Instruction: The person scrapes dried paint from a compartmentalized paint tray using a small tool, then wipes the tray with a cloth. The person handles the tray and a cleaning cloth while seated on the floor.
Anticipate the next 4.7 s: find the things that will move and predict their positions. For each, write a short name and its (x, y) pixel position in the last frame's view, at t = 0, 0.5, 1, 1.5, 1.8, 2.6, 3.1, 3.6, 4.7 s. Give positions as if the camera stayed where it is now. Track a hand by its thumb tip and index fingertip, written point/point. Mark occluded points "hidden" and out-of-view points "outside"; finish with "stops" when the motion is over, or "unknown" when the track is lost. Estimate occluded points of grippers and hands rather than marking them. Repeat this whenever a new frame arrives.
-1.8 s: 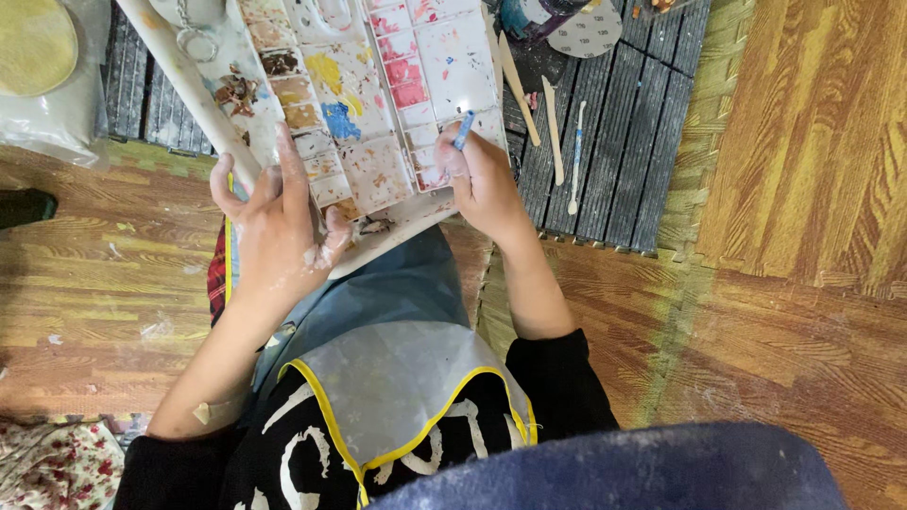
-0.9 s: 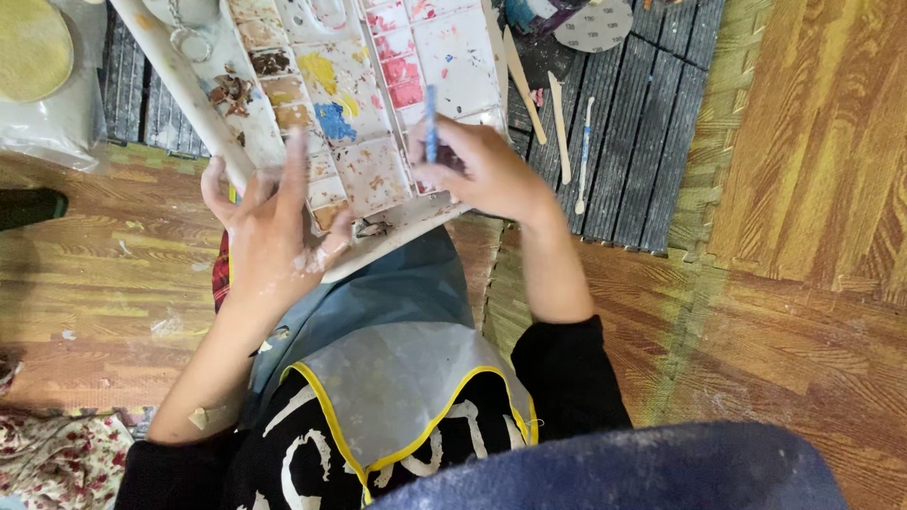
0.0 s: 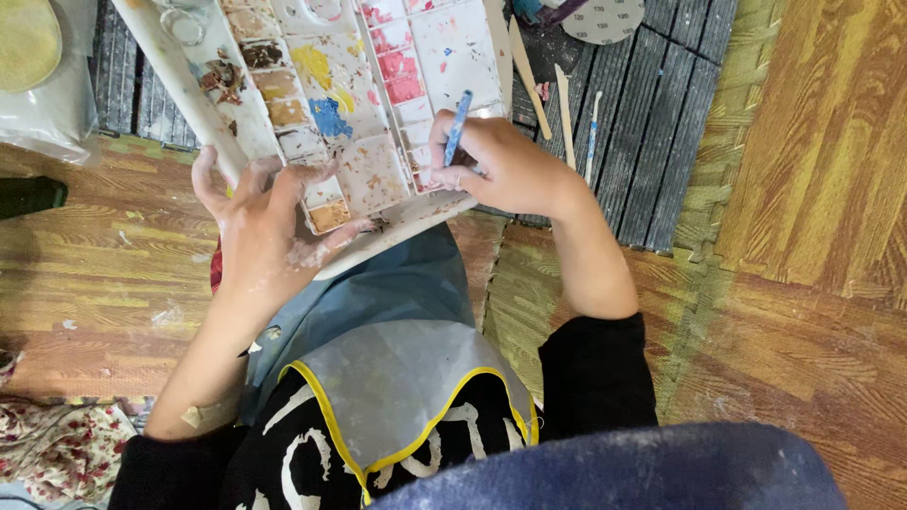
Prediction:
white compartment paint palette: (373, 62) (384, 59) (383, 65) (370, 63) (370, 65) (405, 63) (430, 41) (418, 127) (386, 62)
blue-handled scraping tool: (456, 132) (460, 153) (459, 155) (483, 157) (442, 168) (565, 143) (570, 151) (546, 150) (541, 129)
left hand: (369, 225)/(324, 171) (370, 219)/(324, 174) (374, 222)/(327, 175) (370, 223)/(323, 172) (367, 222)/(323, 174) (348, 224)/(284, 144) (284, 146)/(262, 105) (276, 173)/(258, 125) (260, 137)/(241, 84)
right hand: (436, 174)/(442, 159) (426, 164)/(434, 164) (469, 170)/(457, 172) (453, 173)/(456, 173) (430, 183)/(433, 182) (533, 70)/(511, 66) (549, 82)/(537, 64) (507, 89)/(493, 77) (501, 94)/(503, 85)

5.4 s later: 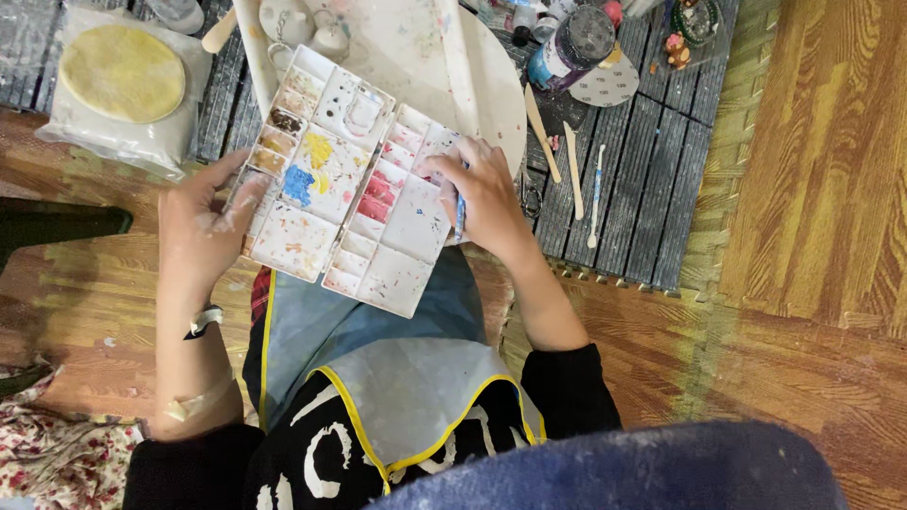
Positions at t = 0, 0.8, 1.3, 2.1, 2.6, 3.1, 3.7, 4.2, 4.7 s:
white compartment paint palette: (363, 184) (355, 179) (324, 162) (296, 100) (291, 103) (287, 110) (278, 117) stops
blue-handled scraping tool: (461, 210) (461, 200) (495, 227) (418, 200) (427, 206) (464, 139) (388, 147) (471, 136) (414, 133)
large white plastic tray: (361, 92) (361, 92) (373, 85) (385, 83) stops
left hand: (261, 184)/(246, 155) (241, 180)/(234, 155) (273, 226)/(239, 197) (372, 220)/(363, 195) (363, 211)/(354, 199) (370, 215)/(358, 207) (369, 216)/(355, 211) (368, 215)/(356, 214) (361, 218)/(357, 207)
right hand: (444, 191)/(425, 173) (441, 172)/(441, 163) (466, 190)/(465, 186) (404, 177)/(387, 152) (402, 173)/(410, 161) (421, 97)/(419, 89) (377, 121)/(368, 109) (429, 112)/(429, 101) (379, 136)/(385, 119)

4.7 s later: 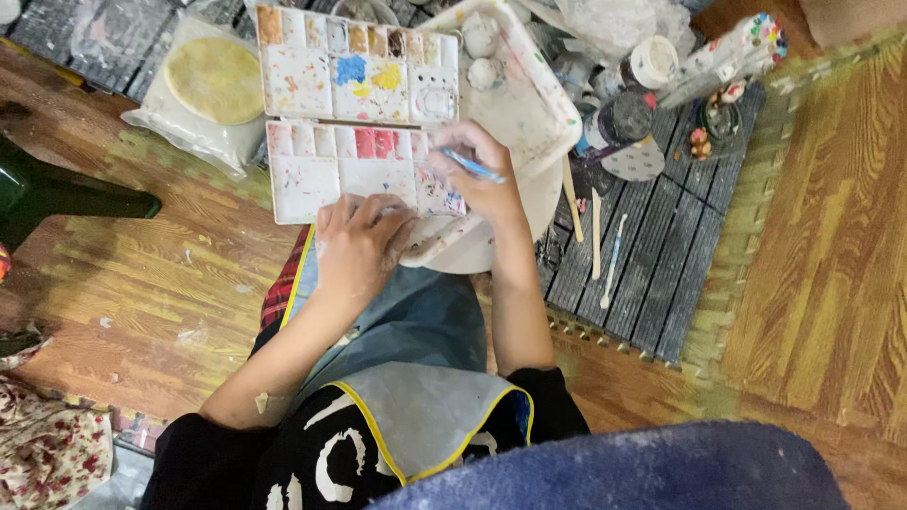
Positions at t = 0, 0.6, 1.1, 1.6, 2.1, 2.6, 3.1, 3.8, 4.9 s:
blue-handled scraping tool: (469, 164) (467, 140) (483, 128) (473, 129) (486, 136) (474, 145) (466, 151) (495, 129) (481, 91)
left hand: (410, 226)/(409, 215) (408, 226)/(407, 213) (410, 224)/(410, 213) (416, 224)/(410, 213) (416, 223)/(407, 214) (416, 224)/(407, 215) (417, 224)/(405, 218) (419, 224)/(407, 218) (429, 233)/(421, 226)
right hand: (439, 159)/(446, 146) (446, 141)/(451, 138) (454, 128)/(454, 128) (451, 134)/(451, 124) (453, 132)/(451, 129) (446, 141)/(443, 140) (445, 147)/(446, 144) (466, 137)/(462, 139) (442, 111)/(443, 112)

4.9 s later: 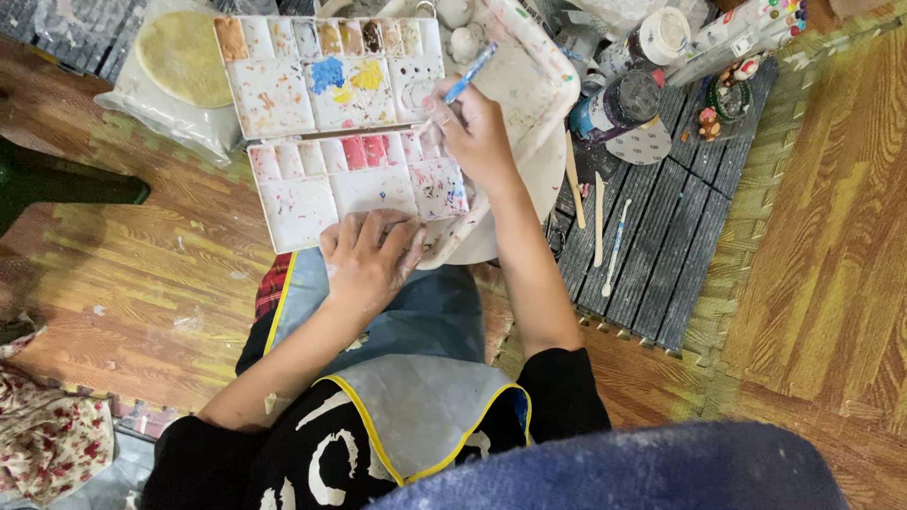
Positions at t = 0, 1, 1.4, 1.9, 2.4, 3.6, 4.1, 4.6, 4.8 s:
blue-handled scraping tool: (466, 78) (431, 76) (477, 83) (466, 103) (460, 86) (457, 107) (456, 112) (459, 104) (453, 104)
right hand: (426, 102)/(428, 103) (420, 111)/(415, 101) (435, 95)/(455, 115) (425, 99)/(454, 114) (421, 108)/(434, 123) (415, 109)/(439, 119) (414, 108)/(421, 105) (416, 104)/(424, 110) (410, 109)/(423, 115)

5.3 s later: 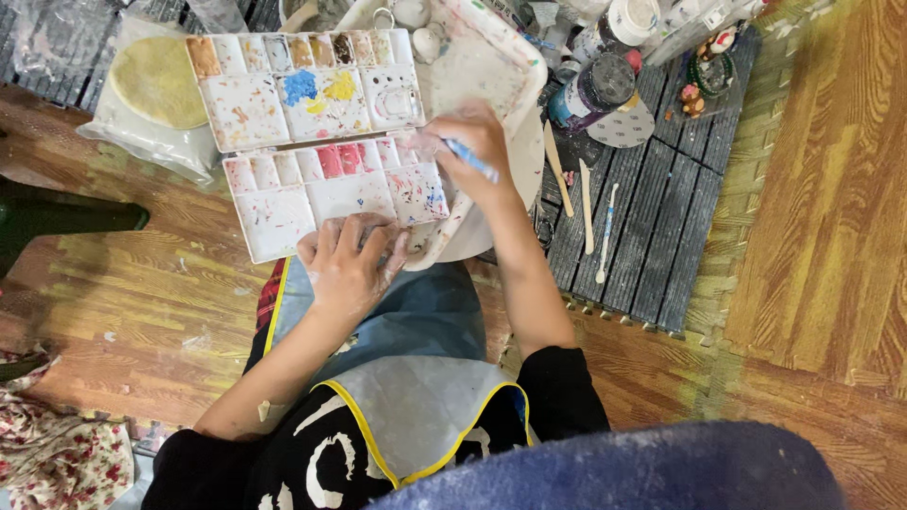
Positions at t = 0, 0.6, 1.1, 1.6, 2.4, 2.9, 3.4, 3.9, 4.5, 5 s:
white compartment paint palette: (322, 140) (323, 140) (327, 137) (325, 136) (326, 136) (329, 152) stops
blue-handled scraping tool: (468, 157) (450, 154) (484, 106) (488, 114) (475, 126) (490, 122) (475, 131) (488, 128) (471, 142) (487, 135)
left hand: (401, 235)/(387, 235) (402, 236)/(386, 234) (404, 234)/(386, 236) (403, 233)/(387, 233) (408, 237)/(387, 236) (425, 253)/(397, 244) (441, 255)/(401, 248) (439, 256)/(406, 241) stops
right hand: (423, 140)/(412, 136) (418, 128)/(428, 122) (459, 140)/(457, 133) (454, 140)/(463, 125) (441, 149)/(454, 141) (454, 146)/(464, 138) (442, 156)/(456, 144) (454, 149)/(465, 145) (438, 157)/(456, 149) (450, 146)/(462, 147)

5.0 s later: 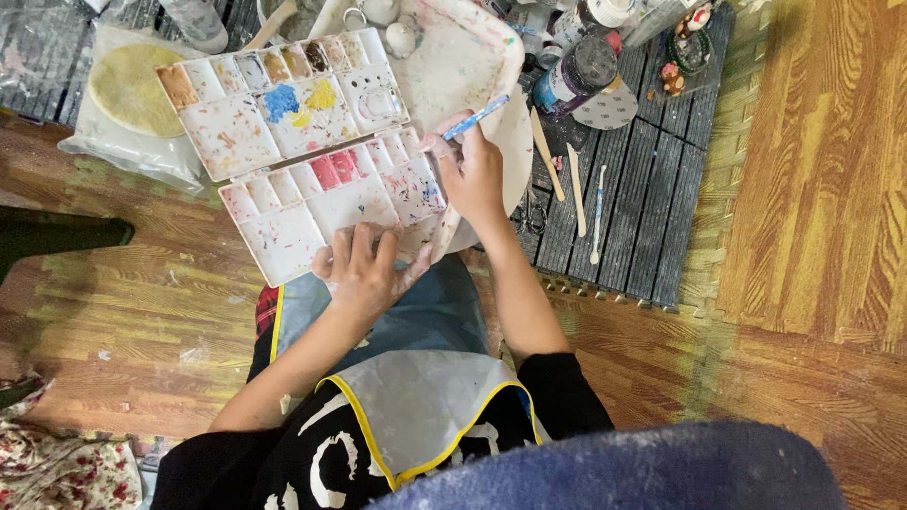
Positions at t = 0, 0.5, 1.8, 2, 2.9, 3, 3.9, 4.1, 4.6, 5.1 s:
blue-handled scraping tool: (469, 122) (477, 114) (446, 134) (482, 126) (457, 101) (456, 109) (416, 160) (407, 151) (392, 138) (413, 152)
right hand: (433, 135)/(445, 136) (444, 141)/(450, 131) (424, 168)/(431, 161) (445, 133)/(455, 129) (434, 134)/(440, 122) (429, 141)/(439, 132) (439, 160)/(436, 146) (426, 157)/(436, 143) (439, 165)/(437, 159) (424, 163)/(432, 147)

